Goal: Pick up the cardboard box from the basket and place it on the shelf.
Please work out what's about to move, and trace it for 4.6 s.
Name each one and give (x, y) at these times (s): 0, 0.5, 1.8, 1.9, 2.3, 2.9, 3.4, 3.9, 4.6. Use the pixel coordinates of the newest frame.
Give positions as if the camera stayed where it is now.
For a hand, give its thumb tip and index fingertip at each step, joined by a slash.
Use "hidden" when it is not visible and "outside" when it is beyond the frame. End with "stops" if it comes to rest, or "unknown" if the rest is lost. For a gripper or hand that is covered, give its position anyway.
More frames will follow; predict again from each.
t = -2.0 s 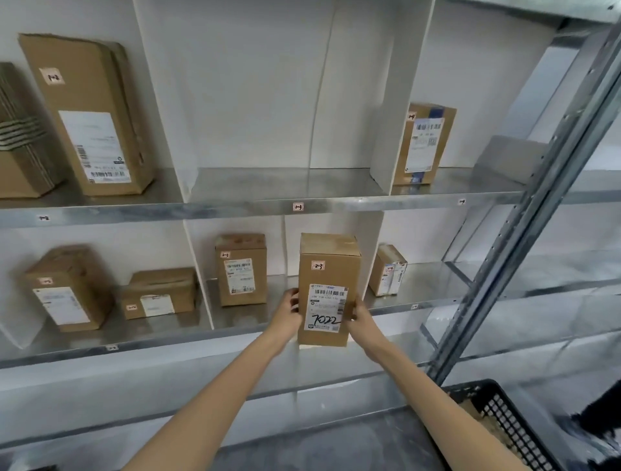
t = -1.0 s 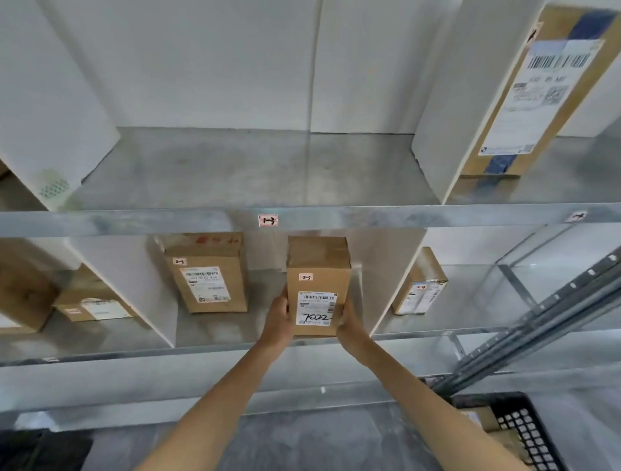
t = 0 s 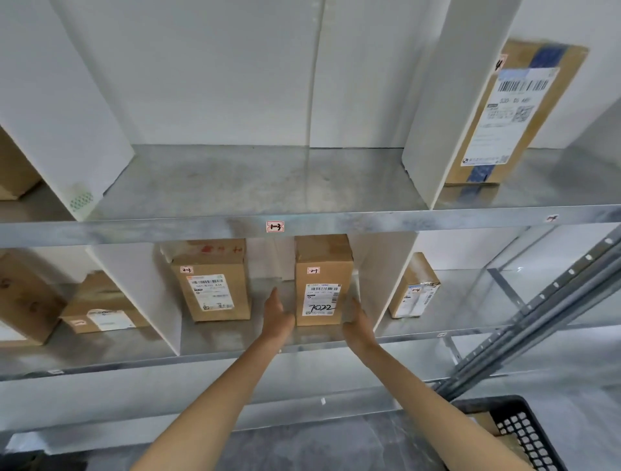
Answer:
left hand: (288, 313)/(275, 285) (255, 288)/(255, 269) unknown
right hand: (350, 322)/(347, 300) (336, 285)/(331, 269) unknown

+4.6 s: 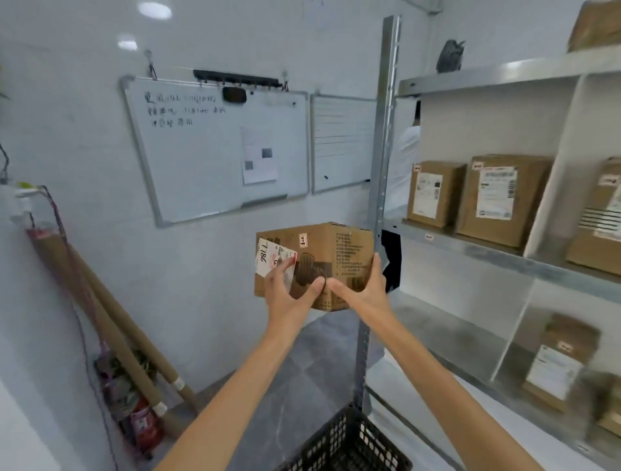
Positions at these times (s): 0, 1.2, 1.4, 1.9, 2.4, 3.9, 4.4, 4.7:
printed cardboard box marked 7786: (314, 266) outside outside outside outside hidden outside outside
left hand: (320, 277)/(295, 255) outside/(604, 282) outside outside outside unknown
right hand: (322, 281)/(375, 250) outside outside unknown

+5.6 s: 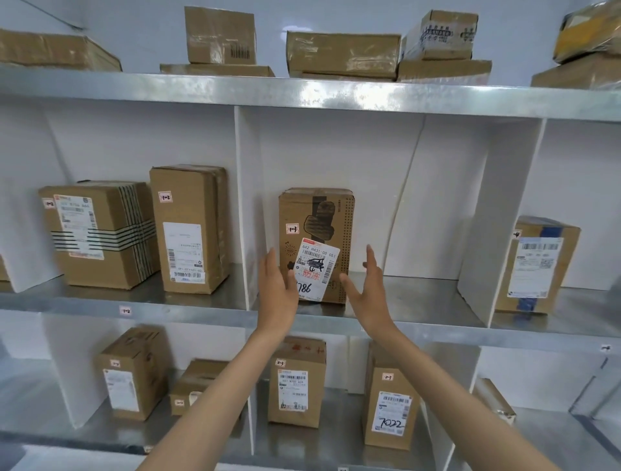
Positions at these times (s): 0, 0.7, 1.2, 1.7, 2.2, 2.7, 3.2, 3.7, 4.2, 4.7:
left hand: (292, 269)/(281, 246) (11, 442)/(28, 403) unknown
right hand: (339, 272)/(368, 244) (155, 410)/(165, 347) unknown

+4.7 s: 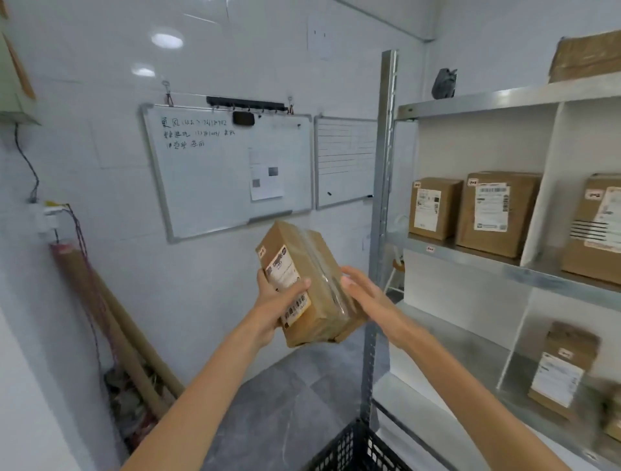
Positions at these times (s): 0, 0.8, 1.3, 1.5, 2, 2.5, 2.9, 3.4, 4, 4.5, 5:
tall cardboard box with yellow-edged label: (309, 284) (551, 332) outside outside outside (498, 341) (425, 289) (424, 299) (418, 308) (418, 303) (420, 301)
left hand: (310, 275)/(278, 266) (530, 358)/(502, 284) outside outside outside (475, 357)/(474, 322) (406, 298)/(410, 280) (408, 305)/(412, 298) (406, 315)/(413, 307) (411, 301)/(410, 297) (387, 298)/(387, 289)
right hand: (340, 277)/(337, 264) (589, 427)/(607, 336) outside outside outside (512, 370)/(523, 342) (427, 305)/(439, 289) (421, 314)/(432, 304) (409, 319)/(425, 309) (405, 305)/(428, 311) (433, 310)/(446, 298)

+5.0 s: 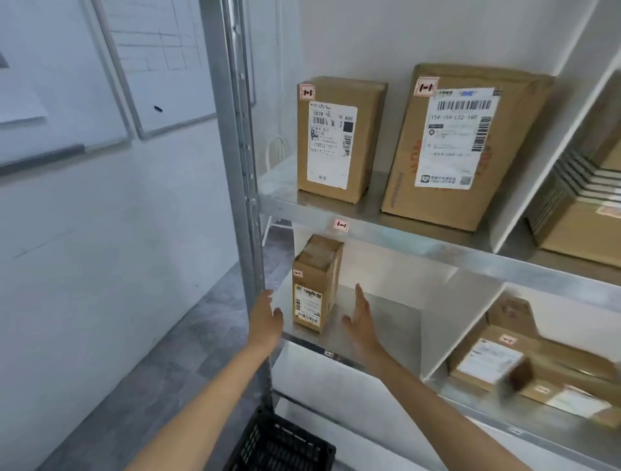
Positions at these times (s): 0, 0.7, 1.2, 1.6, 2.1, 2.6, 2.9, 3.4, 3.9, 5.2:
left hand: (273, 310)/(271, 290) outside unknown
right hand: (345, 315)/(359, 287) outside/(353, 447) outside outside outside outside outside outside unknown

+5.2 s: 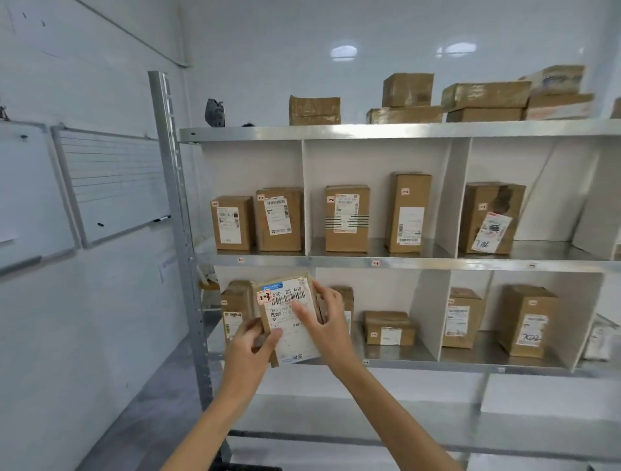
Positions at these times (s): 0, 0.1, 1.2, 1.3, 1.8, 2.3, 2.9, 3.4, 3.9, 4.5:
small cardboard box with white and blue label: (290, 319) (306, 316) outside outside outside (578, 230) (557, 229) (576, 227) (576, 227) hidden
left hand: (277, 326)/(277, 315) (292, 324)/(292, 312) outside/(608, 273) outside/(615, 267) (607, 244)/(590, 233) (568, 234)/(561, 227) (548, 237)/(543, 231) (558, 232)/(536, 221) (568, 227)/(562, 217) outside
right hand: (295, 301)/(310, 278) (314, 301)/(328, 276) outside outside outside (591, 233)/(590, 221) (568, 236)/(568, 226) (587, 231)/(597, 215) (579, 230)/(574, 211) (496, 425)/(460, 391)

